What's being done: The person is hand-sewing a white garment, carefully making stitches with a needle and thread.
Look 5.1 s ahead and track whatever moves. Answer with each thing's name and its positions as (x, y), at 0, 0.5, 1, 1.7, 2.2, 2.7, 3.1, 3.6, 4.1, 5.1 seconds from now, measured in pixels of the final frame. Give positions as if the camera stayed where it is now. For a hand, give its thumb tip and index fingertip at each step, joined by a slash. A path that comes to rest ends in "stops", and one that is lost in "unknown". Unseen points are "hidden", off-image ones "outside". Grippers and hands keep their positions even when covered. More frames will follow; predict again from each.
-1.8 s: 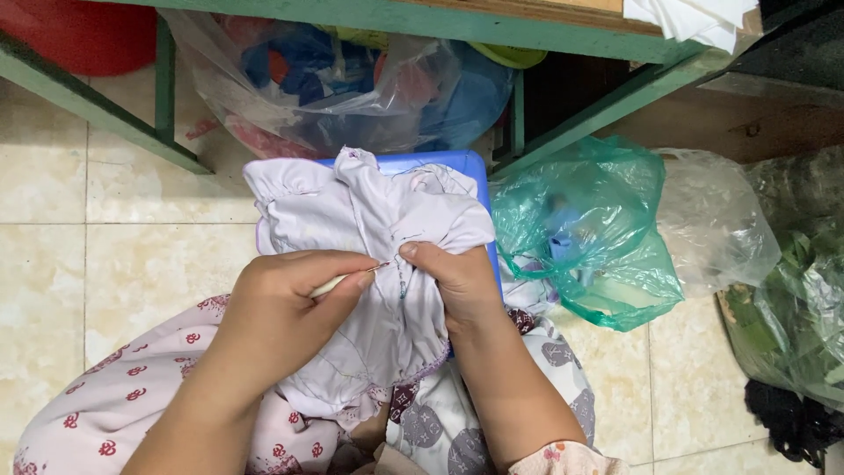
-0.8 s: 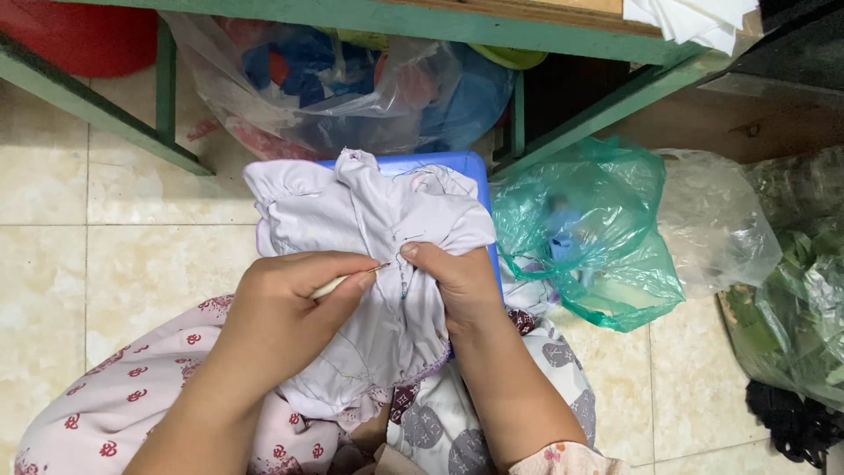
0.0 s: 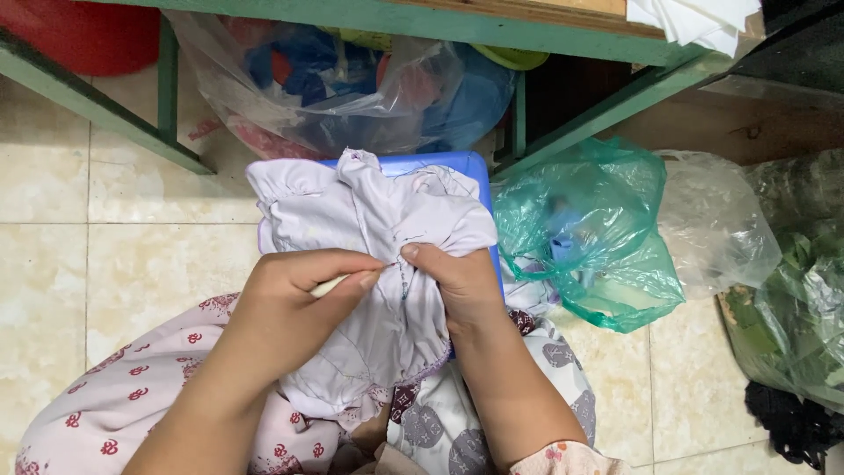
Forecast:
seam ripper with cream handle: (339, 280) (348, 261) (347, 260) (328, 260) (356, 277) (356, 275) (355, 275) (359, 277) (358, 277) (342, 275)
left hand: (366, 283)/(379, 266) (375, 264)/(384, 260) (372, 258)/(378, 251) (356, 259)/(360, 243) (367, 282)/(379, 259) (365, 280)/(376, 259) (366, 281)/(376, 261) (371, 282)/(381, 263) (368, 280)/(378, 261) (373, 269)/(387, 259)
right hand: (414, 255)/(421, 211) (405, 256)/(413, 209) (382, 295)/(389, 241) (403, 255)/(408, 207) (419, 267)/(426, 215) (417, 267)/(430, 214) (416, 266)/(431, 215) (421, 260)/(434, 216) (419, 262)/(432, 218) (423, 256)/(432, 219)

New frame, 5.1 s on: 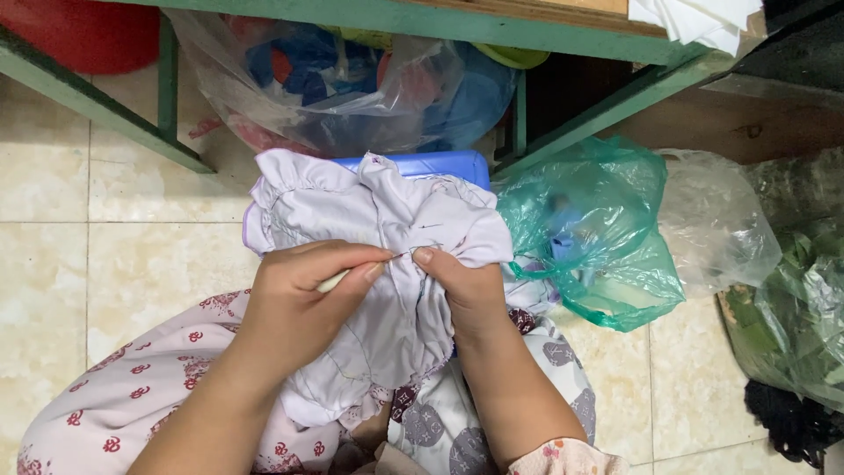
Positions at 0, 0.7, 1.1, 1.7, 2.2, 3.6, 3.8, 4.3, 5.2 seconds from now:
left hand: (376, 269)/(391, 259) (368, 267)/(390, 260) (372, 267)/(394, 260) (373, 267)/(388, 259) (370, 296)/(386, 275) (361, 268)/(370, 253) (368, 283)/(383, 262) (359, 286)/(376, 263) (367, 286)/(382, 262)
right hand: (426, 255)/(434, 218) (425, 258)/(435, 224) (421, 254)/(435, 219) (425, 259)/(434, 218) (434, 258)/(433, 215) (413, 269)/(419, 219) (413, 269)/(419, 219) (412, 267)/(419, 220) (410, 263)/(417, 218)

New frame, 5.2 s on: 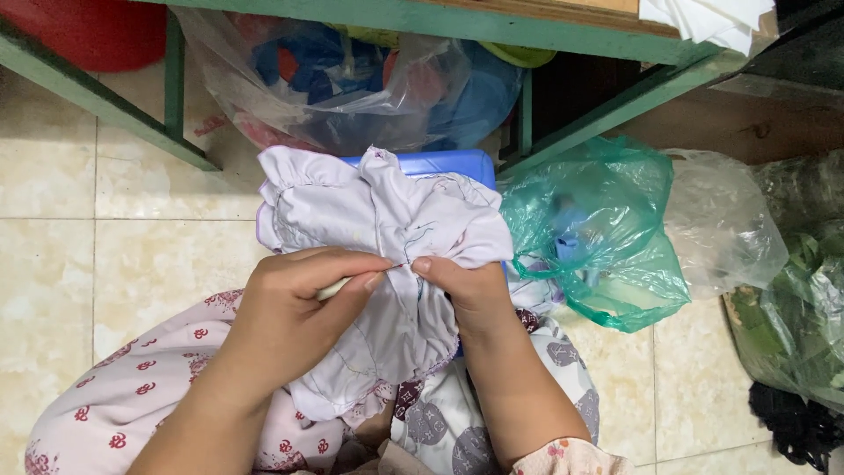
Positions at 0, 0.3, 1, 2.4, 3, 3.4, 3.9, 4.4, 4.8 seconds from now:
seam ripper with cream handle: (347, 281) (347, 286) (350, 294) (382, 284) (358, 270) (347, 266) (330, 257) (345, 271) (358, 286)
left hand: (373, 289)/(388, 265) (375, 293)/(391, 270) (374, 308)/(391, 294) (392, 274)/(402, 265) (389, 270)/(388, 247) (380, 263)/(383, 263) (374, 262)/(370, 264) (383, 270)/(377, 273) (400, 286)/(394, 268)
right hand: (415, 265)/(422, 219) (413, 264)/(419, 220) (420, 265)/(427, 211) (416, 270)/(424, 217) (414, 274)/(423, 222) (408, 277)/(418, 229) (412, 283)/(420, 233) (430, 269)/(435, 232) (426, 251)/(426, 216)

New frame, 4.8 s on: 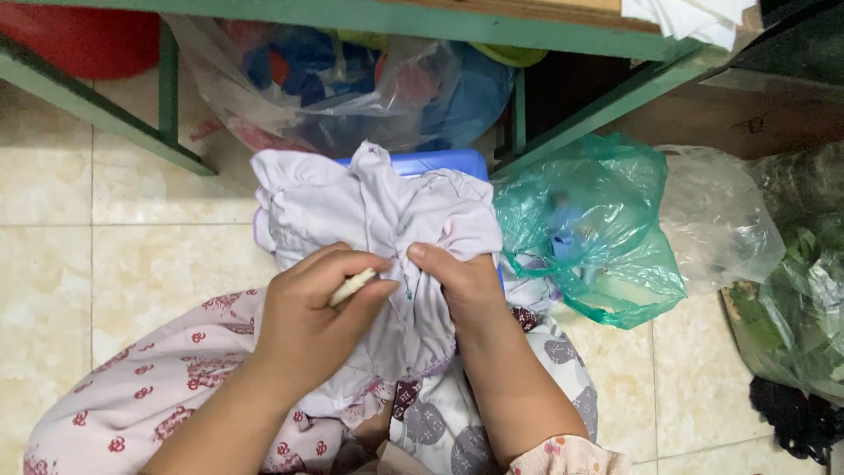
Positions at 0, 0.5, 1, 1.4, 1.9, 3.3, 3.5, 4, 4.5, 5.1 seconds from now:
seam ripper with cream handle: (353, 285) (344, 300) (361, 285) (360, 285) (346, 281) (319, 274) (338, 284) stops
left hand: (394, 284)/(388, 267) (379, 303)/(380, 304) (376, 293)/(381, 277) (377, 293)/(381, 281) (378, 279)/(379, 274) (356, 277)/(349, 276) (363, 288)/(366, 278) stops
right hand: (421, 250)/(420, 215) (424, 246)/(432, 206) (425, 248)/(437, 206) (424, 247)/(434, 208) (417, 270)/(412, 228) (408, 270)/(416, 214) stops

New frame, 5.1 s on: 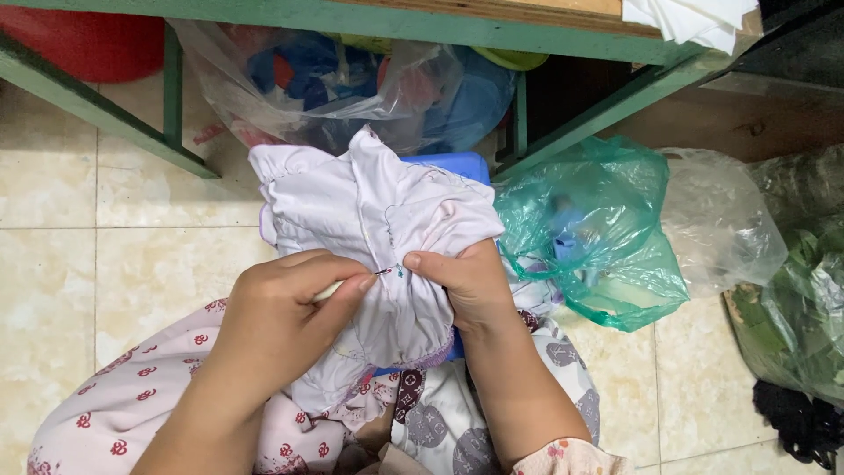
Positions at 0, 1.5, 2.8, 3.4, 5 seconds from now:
pale lavender-white garment: (373, 257) (374, 259) (374, 259) (375, 257) (381, 278)
seam ripper with cream handle: (338, 285) (331, 303) (363, 289) (341, 286) hidden
left hand: (361, 287)/(367, 280) (368, 305)/(379, 297) (388, 300)/(390, 274) (374, 296)/(375, 299) unknown
right hand: (415, 265)/(421, 211) (413, 264)/(422, 209) (410, 262)/(419, 208) (402, 261)/(419, 208) (417, 251)/(403, 219)

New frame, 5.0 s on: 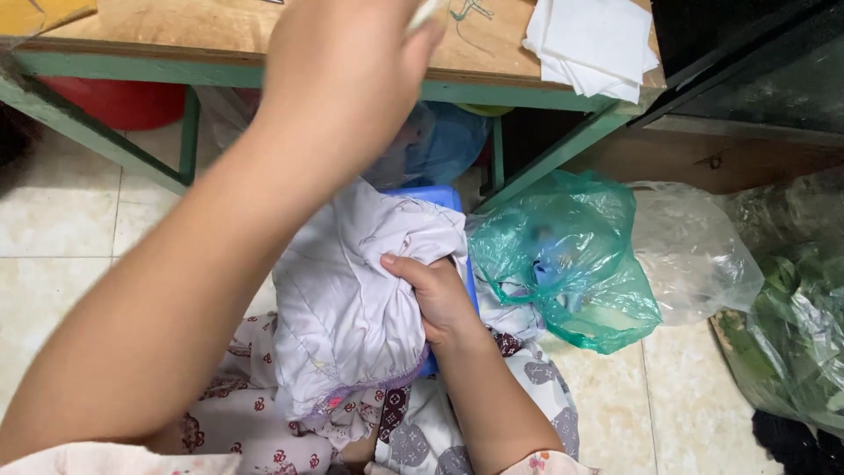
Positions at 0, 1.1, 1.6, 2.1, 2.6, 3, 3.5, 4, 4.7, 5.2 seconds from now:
pale lavender-white garment: (361, 290) (349, 278) (346, 291) (350, 289) (352, 304) (346, 299) (346, 298) (353, 299) (375, 312) (374, 311)
seam ripper with cream handle: hidden (331, 278) (321, 275) (327, 273) (340, 313) (325, 276) (325, 276) (297, 267) (305, 289) (322, 293)
right hand: (392, 265)/(383, 239) (380, 270)/(382, 239) (375, 289)/(383, 246) (384, 308)/(386, 270) (382, 306)/(385, 289) (373, 298)/(376, 262) (371, 300)/(368, 265) (432, 295)/(407, 262) (435, 305)/(415, 266) (454, 301)/(433, 268)

